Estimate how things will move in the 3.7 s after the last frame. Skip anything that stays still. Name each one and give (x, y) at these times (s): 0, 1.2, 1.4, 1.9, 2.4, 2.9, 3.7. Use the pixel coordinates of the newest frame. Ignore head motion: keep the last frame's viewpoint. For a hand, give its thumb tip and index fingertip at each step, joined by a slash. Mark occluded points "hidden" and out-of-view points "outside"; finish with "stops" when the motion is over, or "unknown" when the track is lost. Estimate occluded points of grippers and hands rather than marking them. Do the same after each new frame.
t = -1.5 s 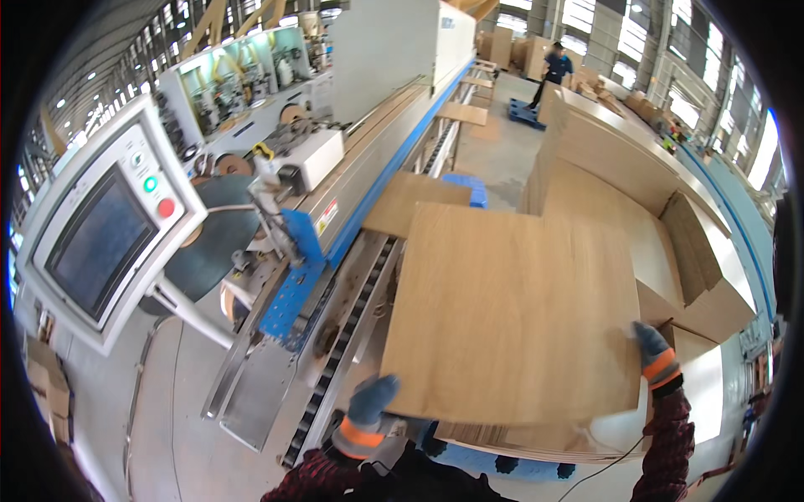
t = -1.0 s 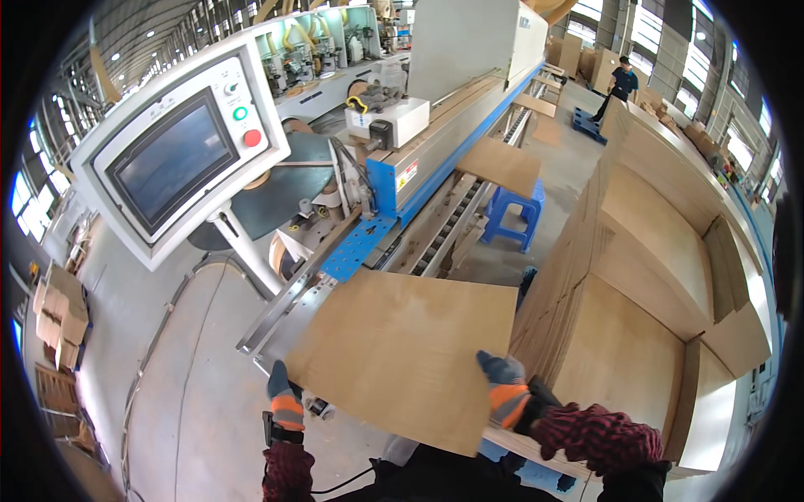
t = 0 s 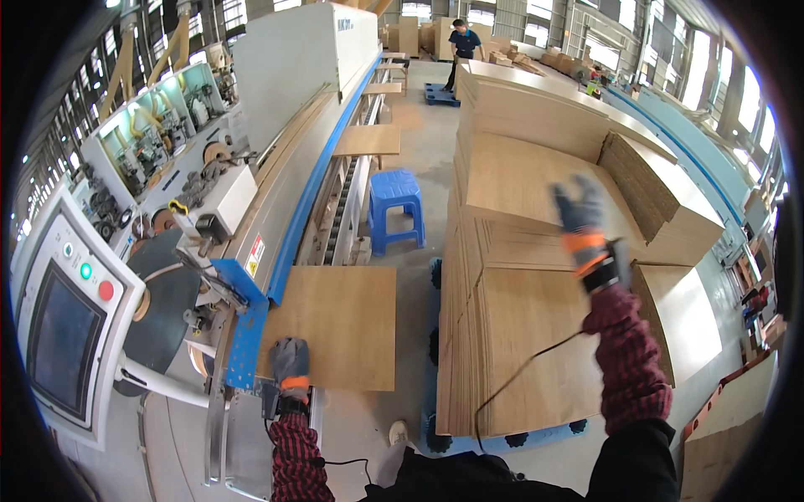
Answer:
light wood panel: (329, 326) (337, 206) stops
light wood panel: (543, 186) (441, 340) (388, 404) (313, 416) (329, 350) (380, 111) (380, 111)
light wood panel: hidden (543, 199) (543, 199) (543, 199) (543, 199) (554, 198) (435, 411)
left hand: (309, 345)/(305, 344) (315, 417)/(310, 406) (287, 462)/(286, 456) (296, 458)/(289, 449) (300, 386)/(294, 378) (433, 262)/(435, 257) (319, 467)/(322, 452)
right hand: (557, 198)/(574, 189) (587, 370)/(575, 365) (490, 418)/(485, 413) (381, 444)/(385, 437) (436, 397)/(428, 387) (628, 259)/(621, 258) (543, 427)/(541, 411)

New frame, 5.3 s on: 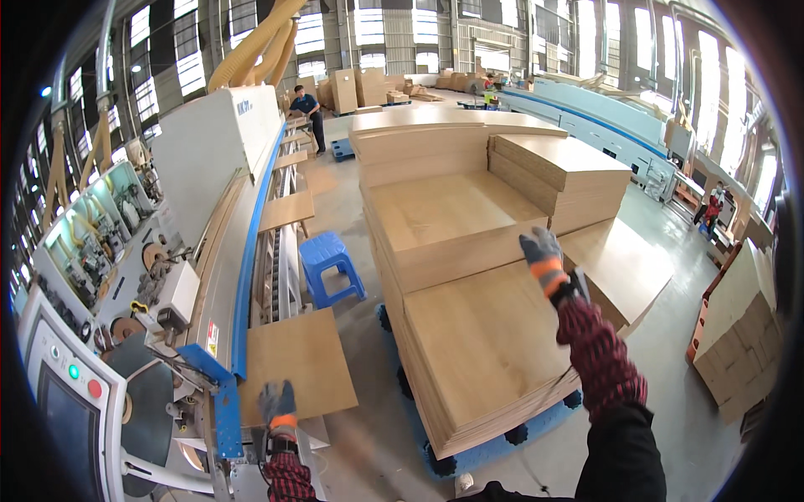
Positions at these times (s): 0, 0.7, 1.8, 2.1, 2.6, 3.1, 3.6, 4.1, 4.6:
light wood panel: (295, 366) (283, 218) stops
light wood panel: (452, 208) (438, 222) (303, 480) (302, 436) (298, 383) (267, 221) stops
light wood panel: (562, 153) (562, 153) (562, 153) (562, 153) (562, 153) (562, 153) (565, 157) (575, 169) (572, 253)
left hand: (287, 385)/(273, 385) (353, 266)/(352, 262) outside (284, 485)/(268, 475) (265, 427)/(250, 419) (407, 268)/(408, 257) (550, 183)/(541, 173) (529, 183)/(524, 183) (507, 341)/(489, 326)
right hand: (524, 239)/(535, 229) (514, 235)/(528, 238) (374, 459)/(376, 459) (356, 420)/(360, 425) (443, 388)/(439, 372) (616, 167)/(630, 175) (619, 170)/(617, 177) (635, 191)/(634, 199) (662, 275)/(651, 269)

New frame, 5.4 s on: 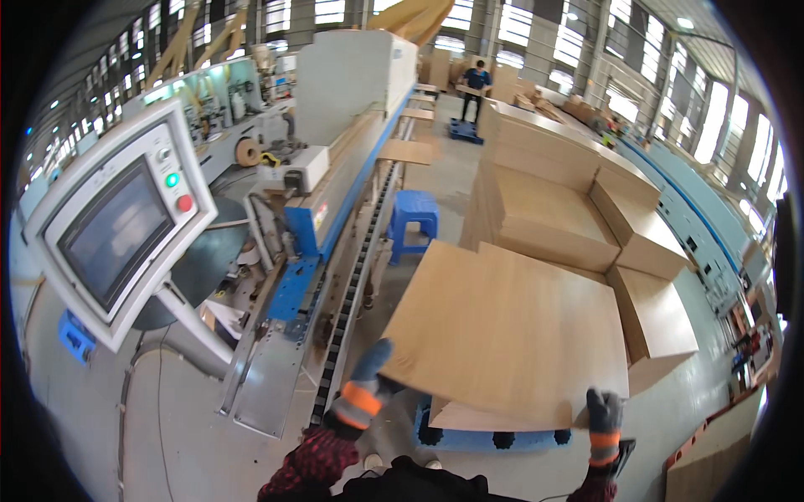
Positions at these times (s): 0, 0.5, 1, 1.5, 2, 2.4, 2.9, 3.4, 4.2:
light wood panel: (509, 333) (376, 400) (332, 370) (357, 305) (413, 126) stops
light wood panel: hidden (547, 325) (547, 325) (547, 325) (547, 325) (529, 325) (387, 397) (315, 375) (376, 275)
left hand: (386, 346)/(403, 341) (269, 439)/(279, 432) (318, 415)/(304, 401) (338, 339)/(322, 325) (452, 322)/(451, 301) (437, 312)/(437, 296) (290, 415)/(290, 413) (301, 420)/(288, 405) (446, 357)/(442, 345)
right hand: (592, 395)/(593, 403) (460, 432)/(455, 421) (403, 402)/(399, 396) (412, 360)/(416, 355) (618, 374)/(627, 379) (595, 374)/(604, 380) (490, 424)/(487, 416) (404, 411)/(402, 409) (425, 305)/(428, 308)

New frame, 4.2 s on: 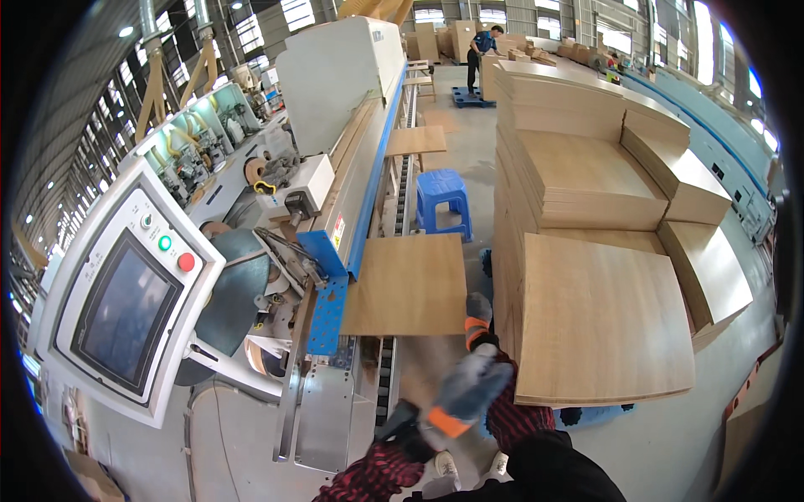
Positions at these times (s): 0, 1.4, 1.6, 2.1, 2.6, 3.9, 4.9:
light wood panel: (402, 285) (370, 200) stops
light wood panel: (603, 320) (360, 450) (347, 440) (373, 337) (389, 114) stops
light wood panel: hidden (591, 322) (591, 322) (591, 322) (591, 322) (451, 431) (384, 340)
left hand: (498, 370)/(491, 355) (315, 470)/(301, 468) (366, 469)/(350, 456) (371, 370)/(355, 356) (461, 351)/(470, 364) (346, 483)/(356, 480) (370, 390)/(353, 375)
right hand: (462, 300)/(466, 302) (484, 462)/(475, 445) (469, 462)/(461, 447) (456, 366)/(450, 358) (582, 423)/(591, 408) (566, 451)/(566, 439) (451, 379)/(451, 367)

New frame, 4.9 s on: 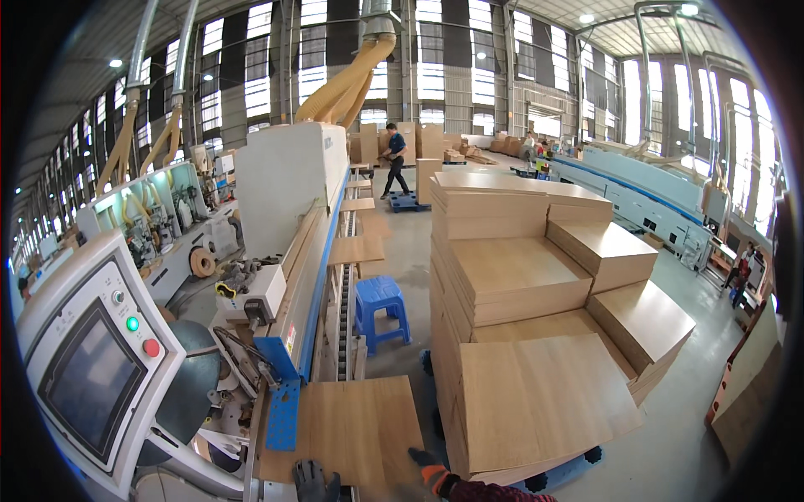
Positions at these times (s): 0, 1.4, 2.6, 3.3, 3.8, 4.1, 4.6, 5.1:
light wood panel: (345, 433) (377, 266) stops
light wood panel: (544, 399) (463, 466) (354, 411) (391, 352) stops
light wood panel: hidden (535, 402) (535, 402) (536, 409) (389, 501) (356, 488) (357, 447) (367, 411)
left hand: (335, 479)/(316, 465) outside/(382, 501) (340, 450)/(323, 437) (456, 461)/(459, 457) outside outside (340, 491)/(323, 479) (345, 447)/(328, 434)
right hand: (411, 466)/(410, 456) (593, 445)/(590, 447) (418, 437)/(420, 434) (610, 412)/(611, 424) outside outside (409, 470)/(415, 477) (415, 435)/(416, 436)

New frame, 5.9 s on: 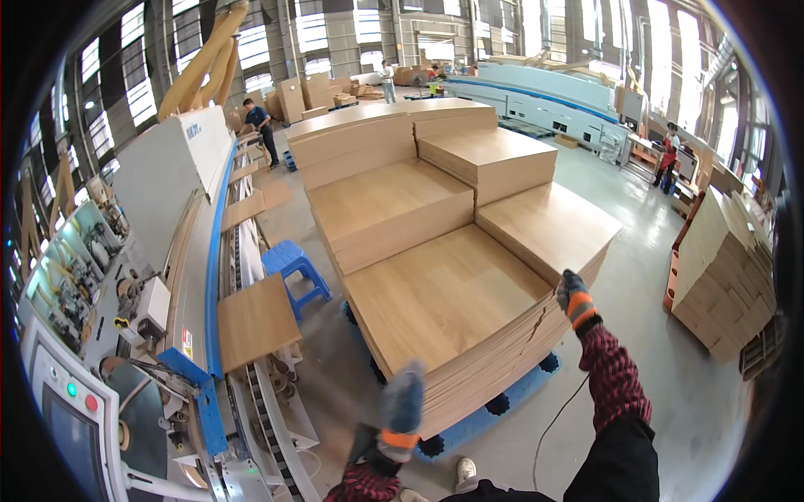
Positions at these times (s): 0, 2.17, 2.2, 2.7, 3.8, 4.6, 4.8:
light wood panel: (446, 296) (271, 385) (271, 382) (237, 255) stops
light wood panel: hidden (418, 305) (418, 305) (429, 305) (271, 460) (268, 398) (258, 381)
left hand: (417, 379)/(420, 364) (262, 426)/(241, 424) (259, 422)/(238, 422) (386, 364)/(371, 356) (302, 497)/(278, 490) (264, 438)/(247, 432) (257, 415)/(238, 414)
right hand: (567, 270)/(568, 282) (379, 412)/(383, 392) (406, 405)/(410, 382) (513, 285)/(530, 283) (352, 451)/(356, 450) (324, 422)/(329, 402) (460, 311)/(470, 299)

